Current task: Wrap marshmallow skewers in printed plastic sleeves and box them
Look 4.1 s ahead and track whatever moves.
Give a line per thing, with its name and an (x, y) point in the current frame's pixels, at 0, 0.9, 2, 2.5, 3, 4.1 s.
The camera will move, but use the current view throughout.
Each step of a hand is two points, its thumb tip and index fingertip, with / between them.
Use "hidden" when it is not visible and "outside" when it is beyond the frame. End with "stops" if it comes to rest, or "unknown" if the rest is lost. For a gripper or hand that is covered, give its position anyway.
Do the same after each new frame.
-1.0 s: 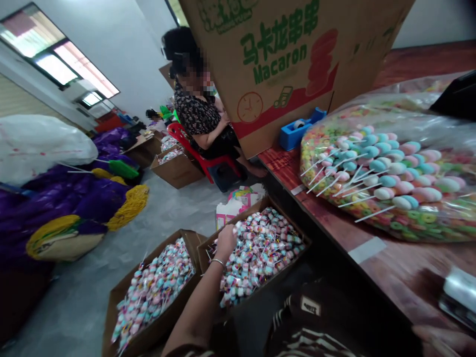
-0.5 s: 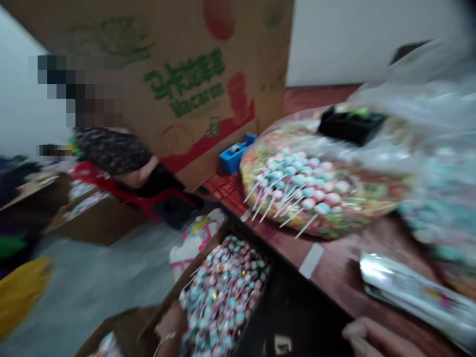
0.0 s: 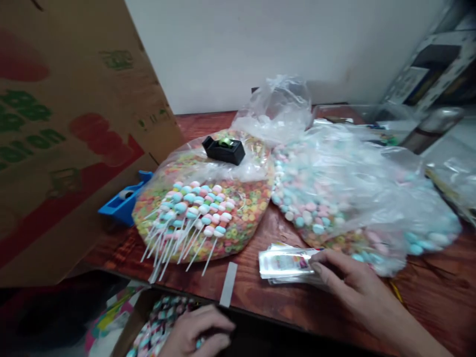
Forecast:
printed clear plastic sleeve: (292, 263) (297, 262) (373, 242) (361, 268) (343, 271) (341, 268)
left hand: (242, 327)/(250, 327) (317, 273)/(312, 233) (393, 318)/(381, 284) (385, 270)/(377, 265) (361, 264)/(344, 273) (360, 271)/(346, 267)
right hand: (315, 268)/(314, 278) (328, 249)/(327, 257) (423, 274)/(414, 259) (426, 290)/(398, 267) (448, 304)/(410, 309) (404, 302)/(385, 290)

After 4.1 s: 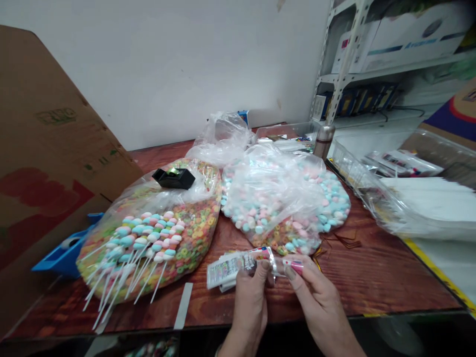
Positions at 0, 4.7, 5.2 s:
printed clear plastic sleeve: (271, 262) (257, 244) (259, 243)
left hand: (266, 259)/(265, 260) (261, 228)/(259, 233) (260, 227)/(260, 231)

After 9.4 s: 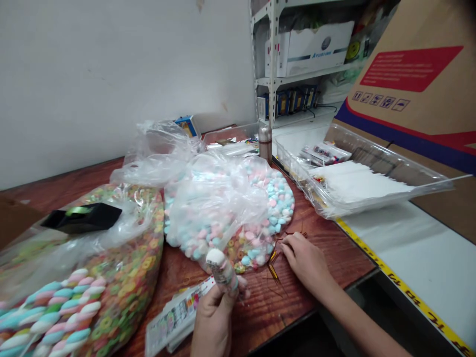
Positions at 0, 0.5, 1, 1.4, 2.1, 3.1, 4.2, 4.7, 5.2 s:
printed clear plastic sleeve: (224, 271) (247, 260) (234, 261) (242, 261) (265, 260) (264, 255) hidden outside hidden
pastel marshmallow skewer: (224, 271) (247, 262) (234, 262) (242, 262) (265, 260) (263, 258) hidden outside hidden
gold twist tie: hidden (272, 259) (262, 301) (270, 279) (251, 277) (252, 279) hidden hidden hidden
left hand: (238, 285)/(239, 286) (255, 284)/(259, 294) (247, 283)/(251, 282) (246, 279)/(251, 293) (247, 288)/(249, 269) (248, 286)/(254, 272) unknown
right hand: (285, 244)/(284, 251) (283, 260)/(277, 258) (279, 301)/(264, 286) (276, 292)/(273, 295) (256, 286)/(262, 302) (258, 285)/(258, 295) (266, 338)/(263, 348) unknown

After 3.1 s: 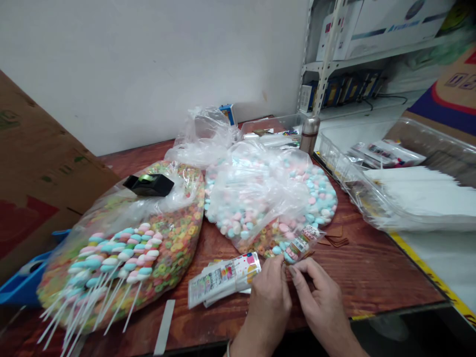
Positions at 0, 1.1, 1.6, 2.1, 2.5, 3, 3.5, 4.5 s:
printed clear plastic sleeve: (300, 246) hidden outside hidden hidden hidden hidden hidden
pastel marshmallow skewer: (299, 248) hidden outside hidden hidden hidden hidden hidden
printed clear plastic sleeve: (225, 278) (225, 278) (225, 278) (225, 278) (230, 274) (233, 269) (240, 272) (245, 266)
printed clear plastic sleeve: hidden hidden hidden hidden hidden hidden (265, 260) (223, 253)
right hand: (293, 271)/(290, 281) (303, 320)/(298, 328) unknown

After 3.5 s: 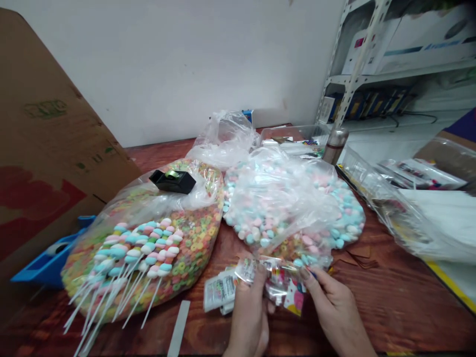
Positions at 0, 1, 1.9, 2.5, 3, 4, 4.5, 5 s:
printed clear plastic sleeve: (268, 280) (278, 274) (272, 274) (261, 281) (262, 287) (263, 289) (255, 297) outside
printed clear plastic sleeve: (286, 270) (241, 256) stops
left hand: (266, 263)/(266, 268) (277, 272)/(269, 272) (264, 270)/(266, 283) (257, 277)/(255, 286) (256, 281)/(254, 287) (255, 284)/(250, 287) (255, 293)/(253, 293) outside
right hand: (300, 275)/(295, 278) (302, 282)/(295, 274) (312, 286)/(303, 285) (299, 300)/(298, 284) (294, 305)/(290, 292) (287, 300)/(282, 288) unknown

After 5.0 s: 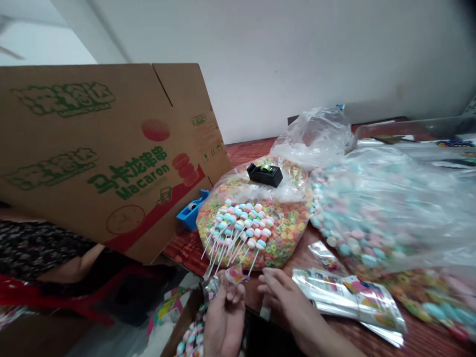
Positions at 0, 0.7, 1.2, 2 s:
printed clear plastic sleeve: (229, 279) (287, 264) (354, 279) (384, 306)
pastel marshmallow skewer: hidden (371, 288) (374, 280) (379, 268)
left hand: (230, 274)/(226, 281) (285, 259)/(278, 255) (350, 271)/(334, 266) (402, 303)/(383, 301)
right hand: (267, 272)/(263, 272) (415, 337)/(401, 309) unknown

